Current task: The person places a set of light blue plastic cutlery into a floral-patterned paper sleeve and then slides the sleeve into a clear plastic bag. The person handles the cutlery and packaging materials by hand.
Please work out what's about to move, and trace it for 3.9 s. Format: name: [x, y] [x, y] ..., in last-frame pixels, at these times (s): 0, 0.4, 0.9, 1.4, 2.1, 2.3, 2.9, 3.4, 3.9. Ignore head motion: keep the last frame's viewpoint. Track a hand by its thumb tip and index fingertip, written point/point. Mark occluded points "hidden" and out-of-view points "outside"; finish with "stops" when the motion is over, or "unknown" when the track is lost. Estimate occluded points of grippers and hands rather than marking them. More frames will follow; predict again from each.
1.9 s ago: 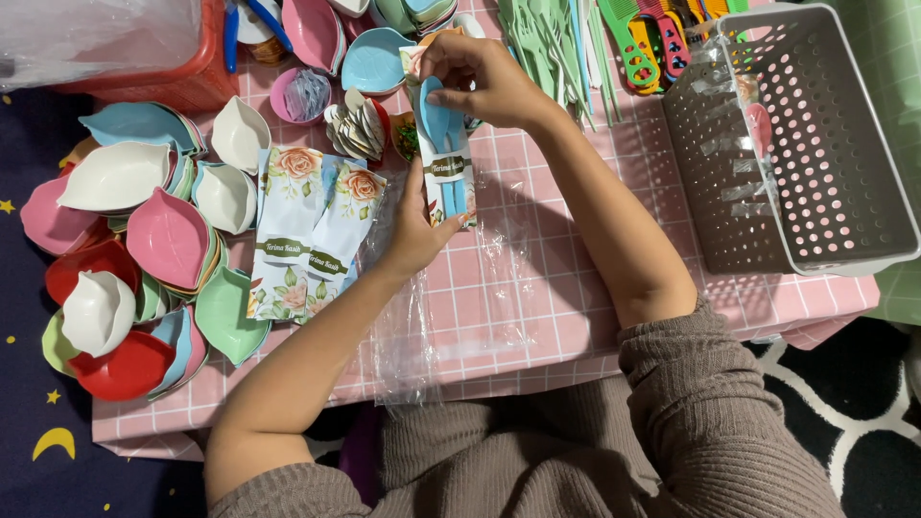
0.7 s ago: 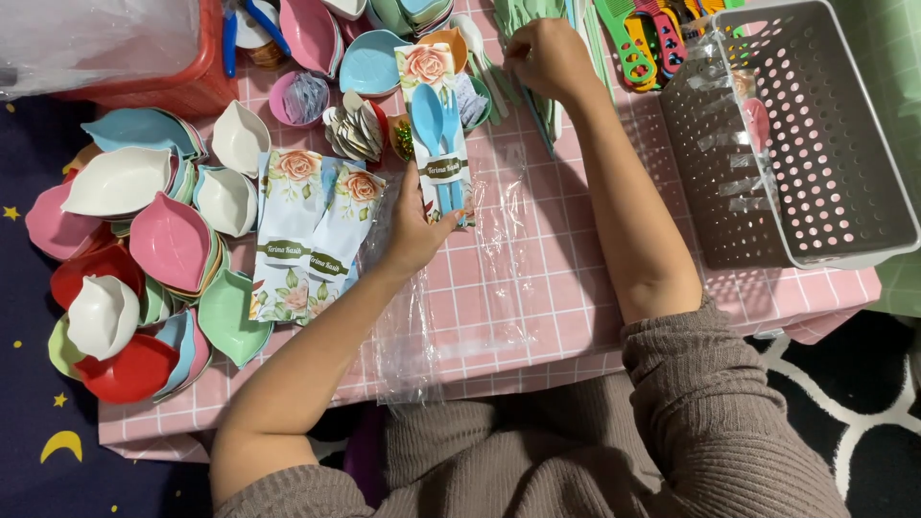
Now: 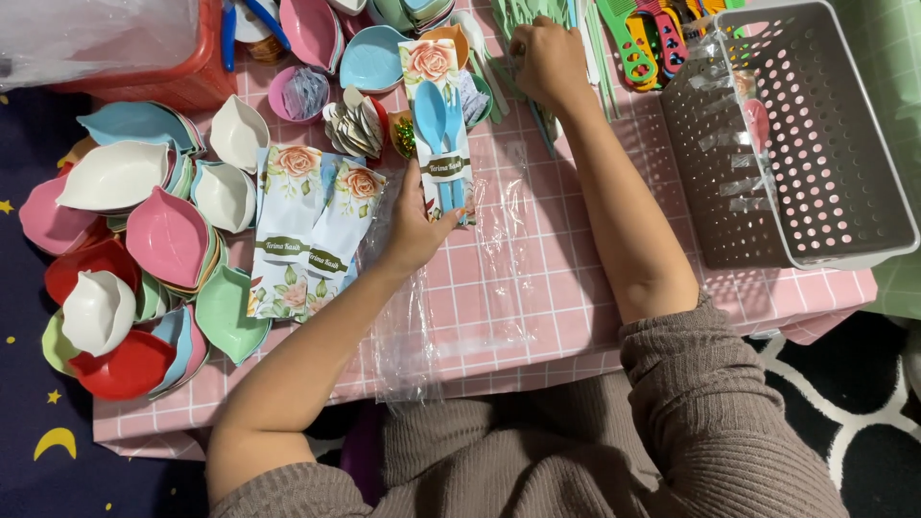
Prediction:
light blue plastic chopstick: hidden hidden hidden hidden hidden [543, 44] [479, 73] [464, 86] [451, 120]
right hand: [533, 59]/[514, 54] [527, 57]/[521, 66] [504, 47]/[515, 55] [514, 50]/[512, 58] [526, 31]/[521, 36] outside/[539, 7] outside/[497, 12] [464, 29]/[467, 20] [435, 69]/[436, 47]

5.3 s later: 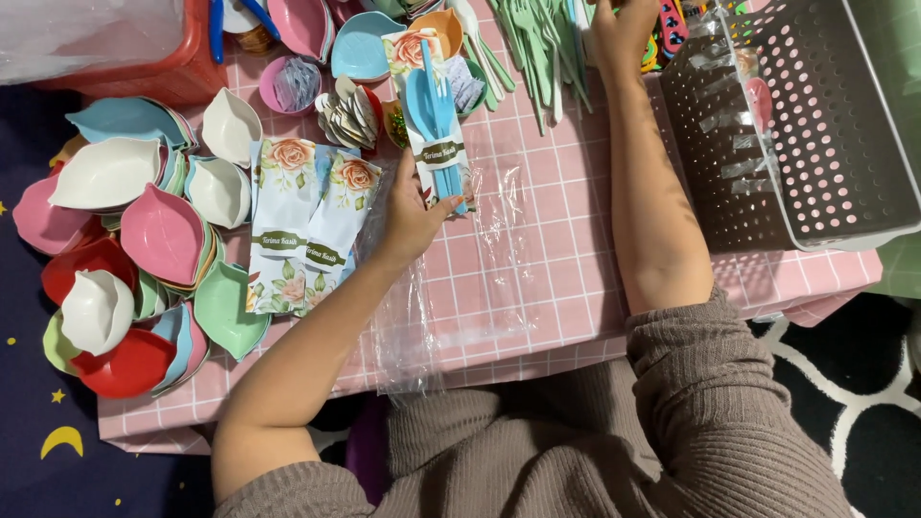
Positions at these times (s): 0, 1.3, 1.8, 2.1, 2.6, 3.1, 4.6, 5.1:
floral paper sleeve with blue spoon and fork: [432, 124] [430, 124] [434, 127] [437, 128] [443, 129] [451, 131] [454, 135] [454, 123]
light blue plastic chopstick: hidden hidden [524, 37] [475, 57] [450, 69] [451, 80] [444, 94] [455, 94]
left hand: [459, 197]/[422, 138] [459, 199]/[421, 139] [461, 201]/[421, 143] [462, 203]/[424, 144] [467, 203]/[439, 152] [468, 205]/[438, 146] [471, 210]/[456, 174] [461, 203]/[435, 179]
right hand: outside/[604, 5] [575, 7]/[581, 7] outside [481, 12]/outside [448, 42]/outside [445, 44]/[457, 22] [438, 52]/[443, 46] [458, 33]/[466, 46]

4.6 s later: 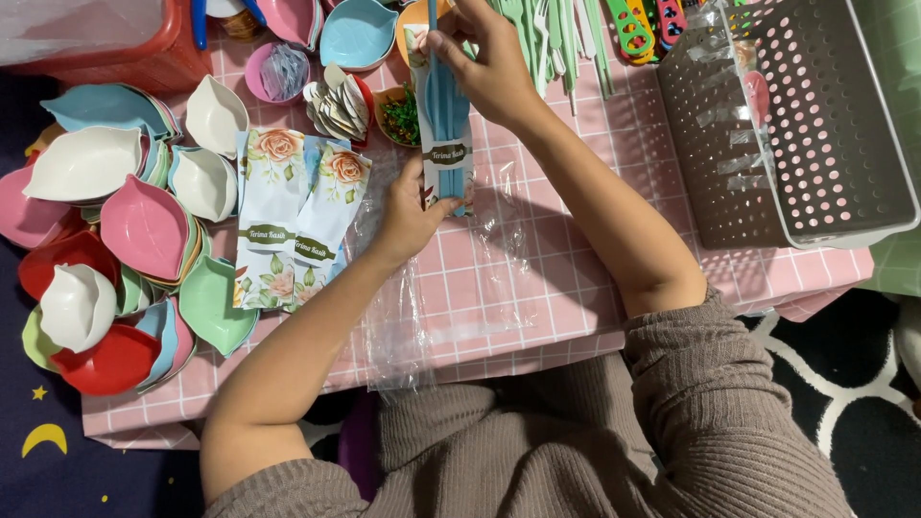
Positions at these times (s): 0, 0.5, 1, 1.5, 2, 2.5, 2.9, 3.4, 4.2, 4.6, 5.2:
floral paper sleeve with blue spoon and fork: [445, 122] [445, 110] [449, 113] [444, 113] [439, 112] [442, 113] [453, 108] [449, 108] [444, 105] [463, 114] [552, 87]
left hand: [463, 200]/[447, 163] [453, 193]/[425, 167] [456, 194]/[432, 162] [453, 192]/[428, 158] [453, 190]/[423, 158] [456, 193]/[435, 159] [468, 216]/[450, 149] [464, 208]/[448, 147] [464, 205]/[430, 138] [476, 217]/[439, 136] [433, 194]/[434, 180]
right hand: [428, 34]/[434, 28] [449, 15]/[457, 29] [443, 19]/[450, 12] [430, 31]/[435, 12] [425, 47]/[422, 45] [432, 44]/[425, 46] [436, 35]/[436, 37] [441, 30]/[437, 12] [462, 16]/outside [474, 129]/[491, 53] [559, 111]/[578, 52]

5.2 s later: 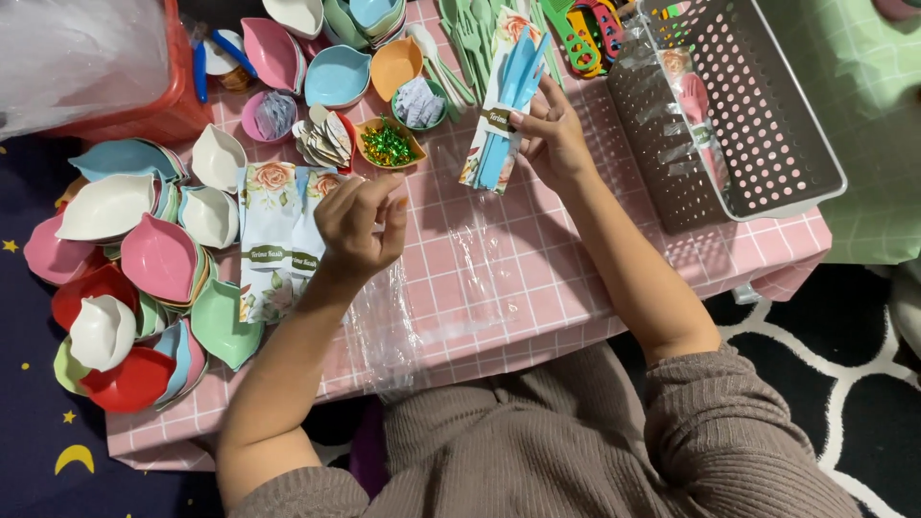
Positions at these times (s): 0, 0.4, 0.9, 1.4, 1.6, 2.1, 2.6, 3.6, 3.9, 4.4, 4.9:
floral paper sleeve with blue spoon and fork: [505, 101] [518, 92] [484, 134] [468, 144] [487, 118] [492, 71] [479, 88] [489, 86] [484, 90] [491, 89] [499, 85]
clear plastic bag: [475, 248] [475, 248] [475, 248] [467, 258] [455, 263] [449, 260] [451, 259] [445, 255] [442, 253] [430, 242] [436, 244]
left hand: [399, 195]/[399, 184] [437, 200]/[431, 188] [451, 211]/[447, 174] [441, 193]/[419, 158] [440, 190]/[416, 164] [441, 188]/[413, 165] [443, 192]/[413, 164] [440, 194]/[412, 168] [440, 192]/[410, 162] [422, 184]/[402, 150] [434, 192]/[421, 178]
right hand: [512, 120]/[525, 69] [523, 110]/[522, 77] [491, 148]/[483, 113] [476, 160]/[466, 120] [495, 143]/[486, 101] [492, 89]/[505, 48] [480, 104]/[492, 74] [486, 101]/[502, 71] [483, 105]/[499, 67] [492, 101]/[505, 64] [501, 95]/[520, 48]

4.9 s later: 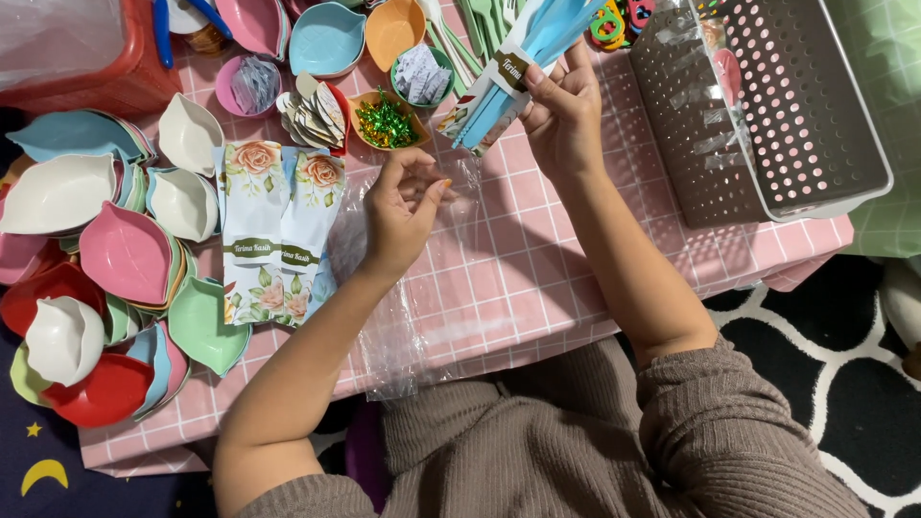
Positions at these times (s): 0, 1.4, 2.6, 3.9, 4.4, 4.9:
floral paper sleeve with blue spoon and fork: [524, 60] [492, 79] [480, 89] stops
clear plastic bag: [450, 245] [452, 258] [439, 260] stops
left hand: [446, 184]/[433, 169] [444, 181]/[435, 184] [442, 180]/[425, 151] [439, 176]/[418, 144] [439, 177]/[429, 156] [442, 178]/[430, 161]
right hand: [527, 73]/[549, 16] [496, 92]/[511, 53] [484, 96]/[501, 70] [485, 100]/[502, 65] [489, 101]/[503, 59] [492, 96]/[508, 59]

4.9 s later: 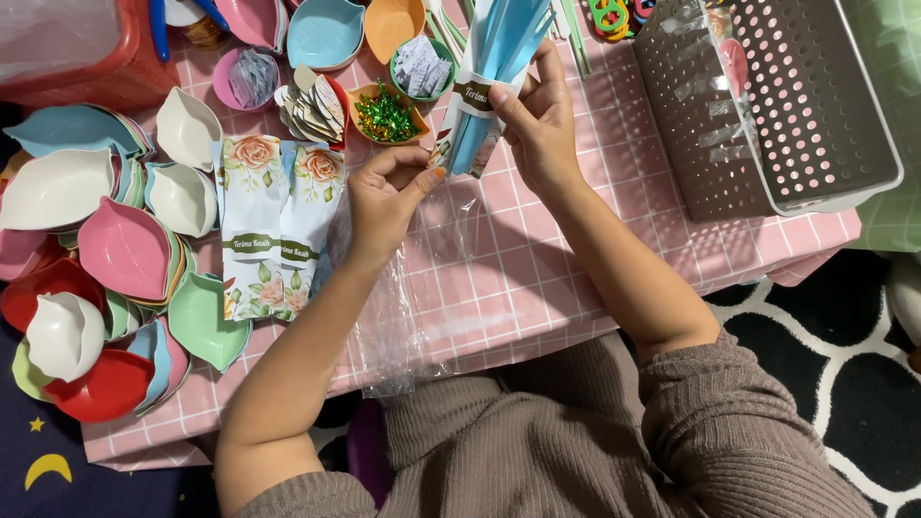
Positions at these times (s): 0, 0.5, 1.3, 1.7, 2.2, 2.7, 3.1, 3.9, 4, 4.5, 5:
floral paper sleeve with blue spoon and fork: [486, 78] [489, 78] [483, 82] [480, 84] [483, 80] [480, 80] [484, 82] [490, 84] [489, 85] [465, 92] [460, 95]
clear plastic bag: [442, 256] [441, 257] [433, 260] [427, 260] [427, 261] [424, 261] [424, 265] stops
left hand: [442, 172]/[430, 155] [436, 168]/[430, 161] [427, 166]/[427, 148] [422, 164]/[420, 144] [421, 160]/[417, 147] [422, 163]/[417, 140] [423, 162]/[405, 136] [441, 174]/[419, 135] [441, 174]/[428, 142] [450, 185]/[414, 130] [448, 185]/[406, 133]
right hand: [493, 88]/[509, 50] [498, 87]/[514, 48] [489, 89]/[506, 54] [487, 92]/[499, 57] [491, 92]/[502, 53] [484, 99]/[485, 64] [457, 139]/[470, 84] [454, 137]/[473, 97] [452, 140]/[468, 104] [442, 154]/[448, 120] [455, 131]/[446, 134]

